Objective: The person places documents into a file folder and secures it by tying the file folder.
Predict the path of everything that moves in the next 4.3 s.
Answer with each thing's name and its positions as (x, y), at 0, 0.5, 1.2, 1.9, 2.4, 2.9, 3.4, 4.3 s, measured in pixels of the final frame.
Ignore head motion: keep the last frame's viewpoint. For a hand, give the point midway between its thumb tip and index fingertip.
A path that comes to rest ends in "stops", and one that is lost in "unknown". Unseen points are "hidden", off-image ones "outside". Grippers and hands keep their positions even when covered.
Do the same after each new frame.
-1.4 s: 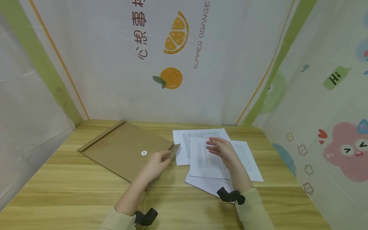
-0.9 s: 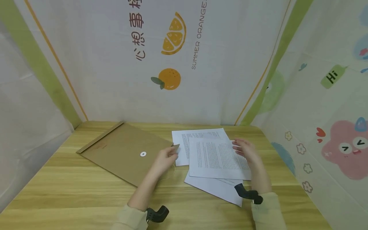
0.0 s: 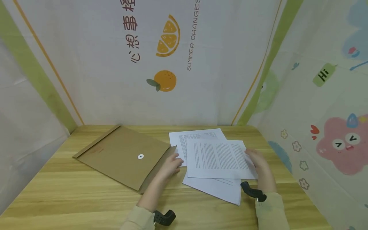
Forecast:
stack of printed white sheets: (220, 157) (218, 158) (214, 159) (214, 154) (209, 146) (203, 148) (198, 154) (200, 161)
left hand: (178, 158) (178, 160) (181, 164) (181, 160) (174, 155) (166, 155) (160, 159) (151, 173)
right hand: (244, 151) (244, 151) (242, 155) (241, 153) (239, 151) (232, 153) (227, 158) (229, 163)

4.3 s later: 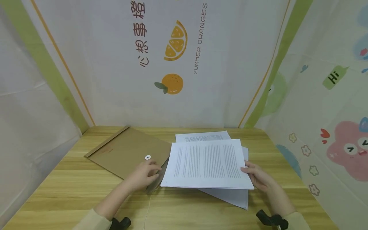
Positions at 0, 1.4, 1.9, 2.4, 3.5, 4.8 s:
brown string-tie file envelope: (131, 155) (130, 154) (129, 153) (130, 154) (131, 154) (138, 154)
stack of printed white sheets: (206, 163) (207, 172) (206, 172) (199, 163) (177, 164) (172, 165)
left hand: (157, 173) (146, 172) (145, 171) (146, 171) (149, 172) (154, 172)
right hand: (235, 166) (236, 173) (235, 172) (227, 167) (199, 170) (174, 166)

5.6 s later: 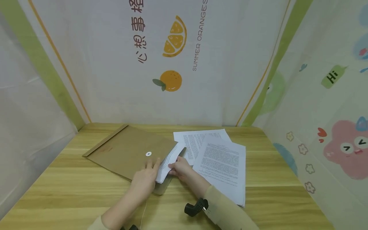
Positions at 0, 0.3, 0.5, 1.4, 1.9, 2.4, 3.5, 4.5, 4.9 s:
stack of printed white sheets: (167, 163) (167, 162) (166, 162) (165, 157) (168, 153) (169, 151) hidden hidden hidden
left hand: (153, 169) (147, 173) (147, 169) (150, 170) (153, 170) (154, 172) (157, 180) (174, 167) (180, 162)
right hand: (165, 164) (165, 164) (165, 164) (157, 162) (156, 163) (156, 158) (169, 156) (206, 145) (226, 142)

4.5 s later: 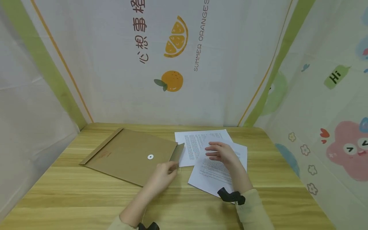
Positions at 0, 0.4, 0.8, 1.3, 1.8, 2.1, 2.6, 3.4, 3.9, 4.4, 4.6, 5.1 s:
stack of printed white sheets: (221, 168) (221, 168) (221, 168) (221, 168) (217, 168) (216, 170) (216, 171) (205, 159) (207, 150) (201, 164) (200, 169) (191, 149)
left hand: (175, 167) (181, 162) (186, 161) (186, 162) (187, 165) (189, 169) (189, 168) (177, 154) (170, 155) (172, 158) (174, 160) (165, 149)
right hand: (207, 145) (227, 142) (238, 145) (245, 150) (245, 151) (242, 151) (240, 151) (230, 150) (233, 144) (224, 148) (221, 149) (217, 151)

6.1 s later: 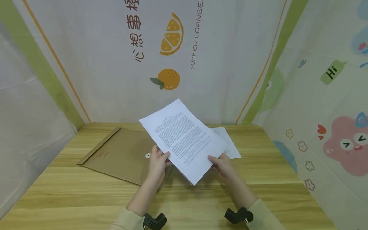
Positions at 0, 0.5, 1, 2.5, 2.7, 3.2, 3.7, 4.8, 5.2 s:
stack of printed white sheets: (183, 139) (191, 144) (202, 148) (206, 164) (206, 166) (205, 164) (199, 161) (196, 164) (192, 165)
left hand: (163, 148) (157, 147) (158, 152) (158, 164) (157, 163) (155, 162) (154, 159) stops
right hand: (206, 154) (218, 153) (231, 151) (232, 163) (232, 164) (231, 162) (225, 160) (220, 167) (216, 169)

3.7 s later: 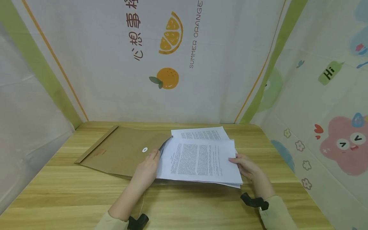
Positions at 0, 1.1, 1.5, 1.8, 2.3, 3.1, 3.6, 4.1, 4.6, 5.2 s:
stack of printed white sheets: (198, 160) (194, 163) (190, 164) (193, 162) (188, 163) (173, 161) (169, 160) (167, 159) (165, 152) (167, 148)
right hand: (223, 159) (219, 166) (214, 168) (216, 167) (212, 166) (187, 161) (176, 158) (167, 156) (161, 155) (159, 154)

